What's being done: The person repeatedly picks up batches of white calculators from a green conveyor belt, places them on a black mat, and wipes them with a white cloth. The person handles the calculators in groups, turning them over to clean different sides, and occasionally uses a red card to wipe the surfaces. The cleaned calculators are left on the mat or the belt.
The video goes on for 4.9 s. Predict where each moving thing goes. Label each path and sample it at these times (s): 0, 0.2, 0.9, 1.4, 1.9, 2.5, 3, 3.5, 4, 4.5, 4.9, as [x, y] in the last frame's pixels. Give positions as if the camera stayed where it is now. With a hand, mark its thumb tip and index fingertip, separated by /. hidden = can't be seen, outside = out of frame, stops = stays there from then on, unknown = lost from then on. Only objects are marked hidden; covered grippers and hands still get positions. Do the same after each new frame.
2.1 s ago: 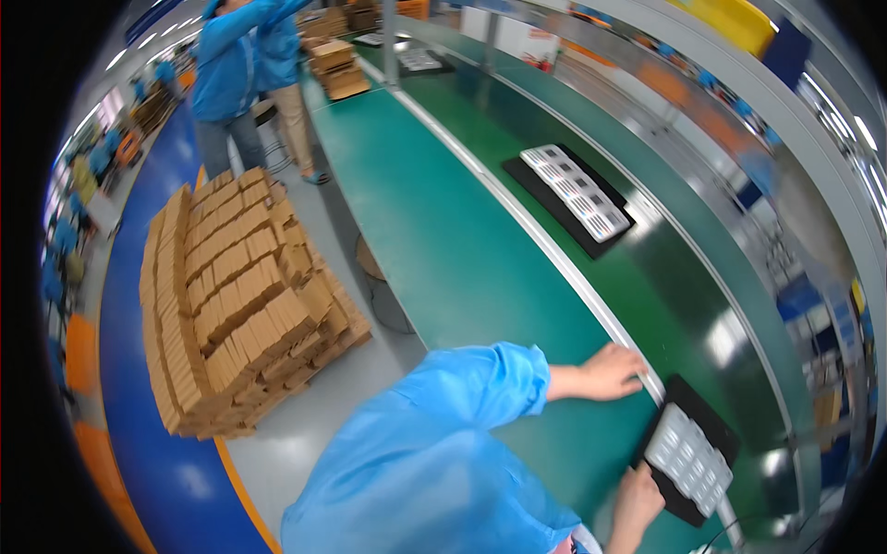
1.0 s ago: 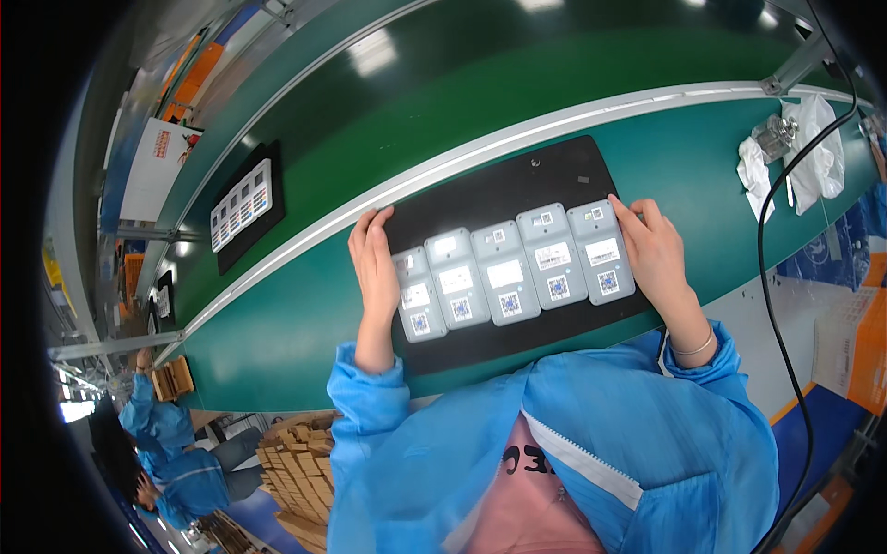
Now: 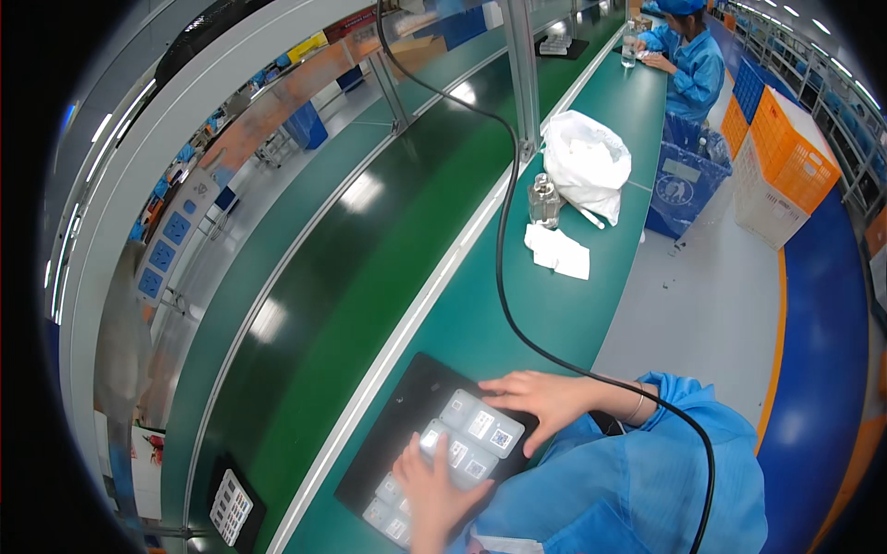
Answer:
left hand: [488, 486]/[440, 438] [486, 485]/[439, 439] [466, 528]/[412, 509] [480, 513]/[445, 488] [491, 493]/[453, 463] [484, 502]/[437, 478] [430, 553]/[384, 536] outside/[383, 537] outside/[377, 537] outside/[368, 543] [431, 540]/[386, 528]
right hand: [522, 447]/[482, 399] [509, 451]/[475, 397] [481, 389]/[468, 374] [486, 377]/[466, 372] [487, 383]/[465, 377] [489, 376]/[467, 373] [495, 364]/[478, 364] [498, 360]/[487, 359] [492, 357]/[482, 354] [498, 350]/[475, 341] [491, 363]/[472, 351]

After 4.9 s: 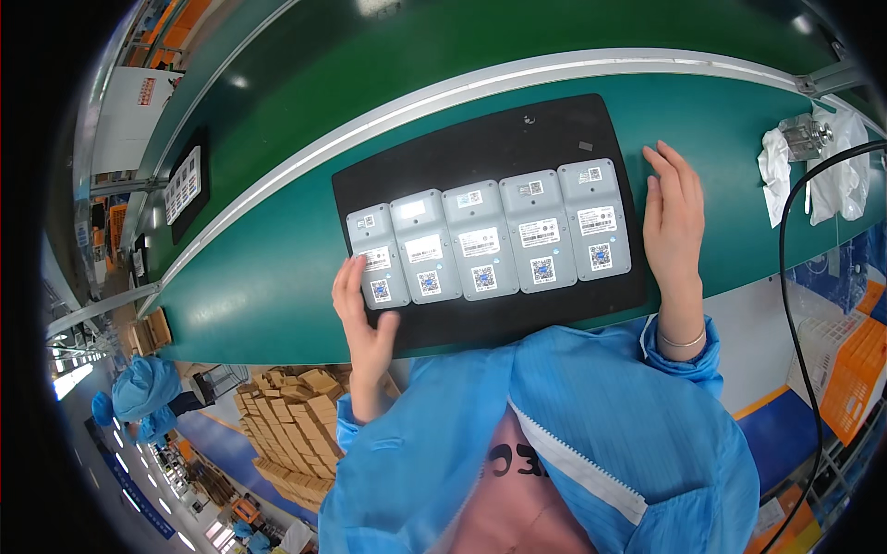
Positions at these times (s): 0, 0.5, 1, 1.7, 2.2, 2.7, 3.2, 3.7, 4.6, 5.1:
batch of five white calculators: [480, 240] [500, 230] [524, 221] [524, 214] [507, 230] [519, 284] [519, 274] [438, 248] [466, 262] [448, 265]
left hand: [404, 313]/[362, 259] [449, 311]/[405, 235] [489, 297]/[459, 224] [532, 291]/[497, 215] [471, 274]/[438, 192] [525, 380]/[438, 271] [514, 370]/[419, 233] [322, 313]/[342, 213] [438, 365]/[366, 233] [431, 323]/[374, 237]
right hand: [650, 184]/[646, 153] [591, 279]/[589, 205] [554, 291]/[551, 203] [494, 265]/[527, 170] [487, 285]/[499, 195] [510, 283]/[537, 238] [501, 289]/[517, 214] [455, 290]/[385, 227] [471, 326]/[441, 206] [549, 218]/[539, 161]

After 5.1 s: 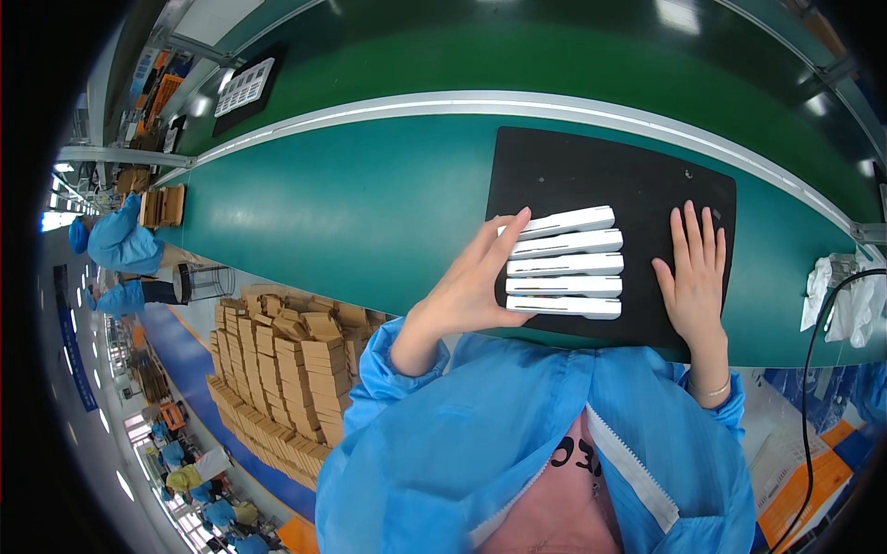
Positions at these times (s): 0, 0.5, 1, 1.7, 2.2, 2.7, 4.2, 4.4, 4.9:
batch of five white calculators: [565, 265] [604, 236] [625, 251] [627, 247] stops
white wiping cloth: [816, 292] [816, 292] [816, 292] [816, 292] [816, 292] [816, 292] [796, 318] [841, 319] [835, 289]
left hand: [528, 313]/[522, 209] [579, 322]/[534, 227] [559, 300]/[574, 184] [590, 309]/[622, 190] [556, 297]/[599, 190] [525, 287]/[493, 194] [504, 264]/[469, 188] [505, 261]/[469, 186] [515, 266]/[475, 190]
right hand: [661, 259]/[677, 210] [653, 268]/[669, 219] [671, 274]/[697, 217] [643, 326]/[680, 213] [653, 319]/[679, 211] [627, 310]/[643, 199] [837, 335]/[834, 319] [863, 329]/[858, 316] [840, 298]/[844, 291]

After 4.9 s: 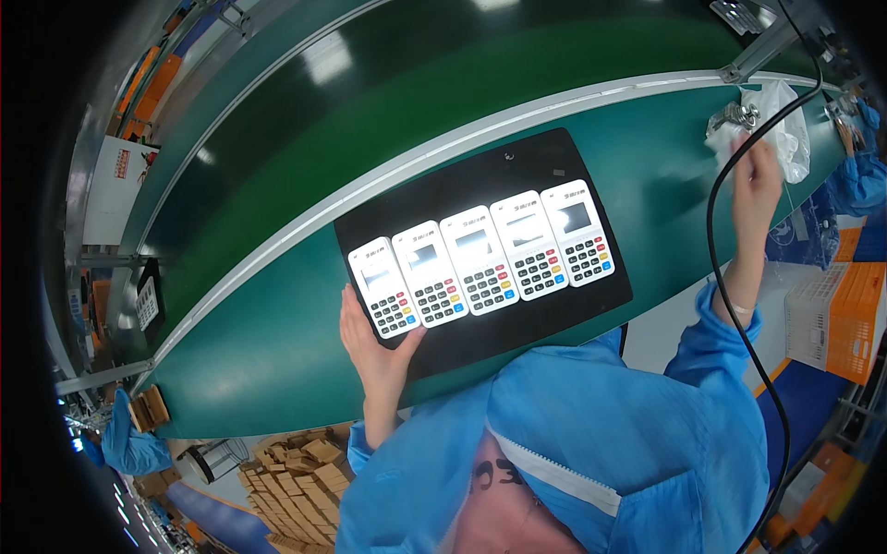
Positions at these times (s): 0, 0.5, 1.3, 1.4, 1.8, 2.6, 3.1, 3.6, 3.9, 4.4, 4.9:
black mat: [485, 256] [485, 256] [485, 256] [485, 256] [485, 256] [297, 290] [236, 214] [232, 183] stops
batch of five white calculators: [478, 260] [478, 260] [478, 260] [478, 260] [478, 260] [263, 296] [224, 217] [223, 182] stops
white wiping cloth: [729, 141] [590, 231] [399, 390] [437, 422] [692, 182] [703, 181] stops
left hand: [420, 329]/[349, 290] [428, 328]/[365, 286] [431, 320]/[370, 282] [434, 322]/[369, 283] [434, 326]/[368, 285] [352, 368]/[303, 348] [284, 239]/[250, 237] [398, 207]/[392, 196] [401, 207]/[379, 211] [408, 213]/[395, 201] [399, 211]/[383, 196]
right hand: [735, 146]/[736, 136] [582, 240]/[577, 224] [421, 376]/[400, 377] [464, 377]/[449, 394] [717, 190]/[709, 182] [467, 353]/[428, 339] [458, 335]/[434, 321] [447, 335]/[426, 319] [501, 289]/[487, 268] [616, 165]/[625, 142] [651, 36]/[674, 32]

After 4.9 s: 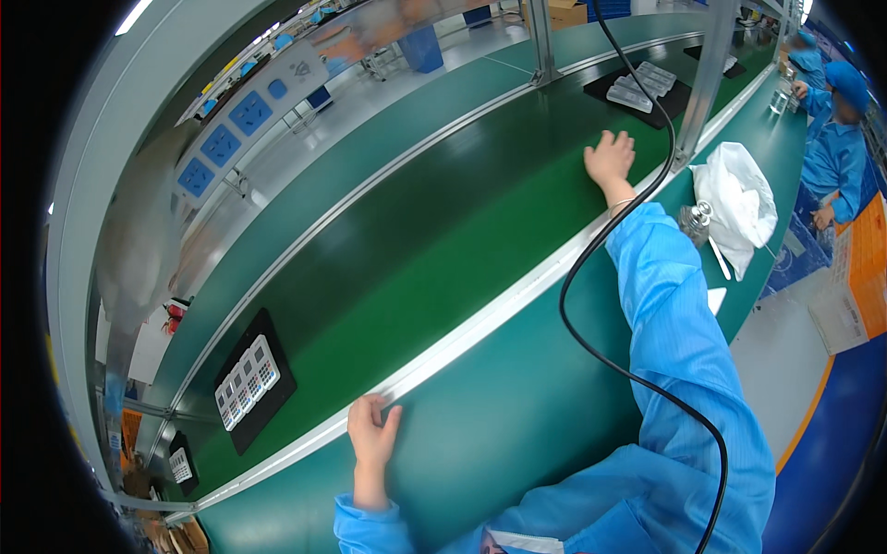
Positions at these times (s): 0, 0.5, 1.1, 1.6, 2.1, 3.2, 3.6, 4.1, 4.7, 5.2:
black mat: [638, 94] [636, 96] [597, 109] [535, 205] [487, 424] [505, 420] stops
batch of five white calculators: [640, 87] [635, 89] [592, 102] [528, 203] [489, 429] [501, 431] [501, 430] [496, 429] [499, 419] [503, 421]
left hand: [400, 411]/[383, 402] [399, 428]/[380, 412] [412, 417]/[390, 400] [400, 381]/[393, 372] [357, 373]/[363, 366] [382, 400]/[398, 395] [387, 398]/[398, 395] [379, 389]/[391, 384] [392, 418]/[396, 411] [411, 458]/[402, 441]
right hand: [589, 149]/[608, 131] [639, 122]/[665, 124] [589, 146]/[592, 149] [537, 279]/[540, 280] [435, 469]/[416, 452] unknown

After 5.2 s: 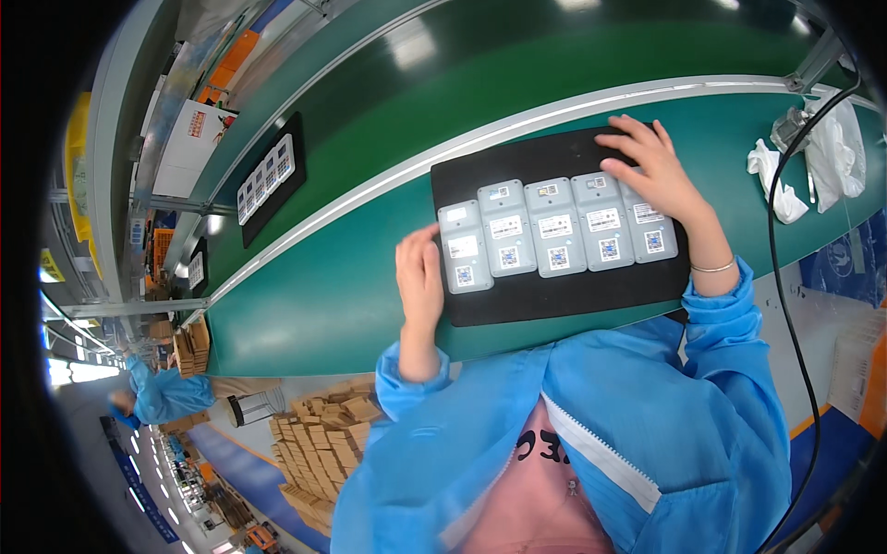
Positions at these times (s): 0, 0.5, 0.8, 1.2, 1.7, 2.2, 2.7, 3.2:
batch of five white calculators: [556, 227] [558, 230] [548, 246] stops
left hand: [438, 246]/[435, 226] [480, 301]/[443, 246] [478, 319]/[436, 256] [526, 314]/[527, 219] [422, 255]/[389, 220] unknown
right hand: [611, 159]/[610, 137] [666, 140]/[661, 127] [657, 153]/[653, 137] [652, 155]/[645, 134] [697, 147]/[700, 92] [674, 136]/[677, 138] [675, 132]/[677, 130] [659, 155]/[647, 137]

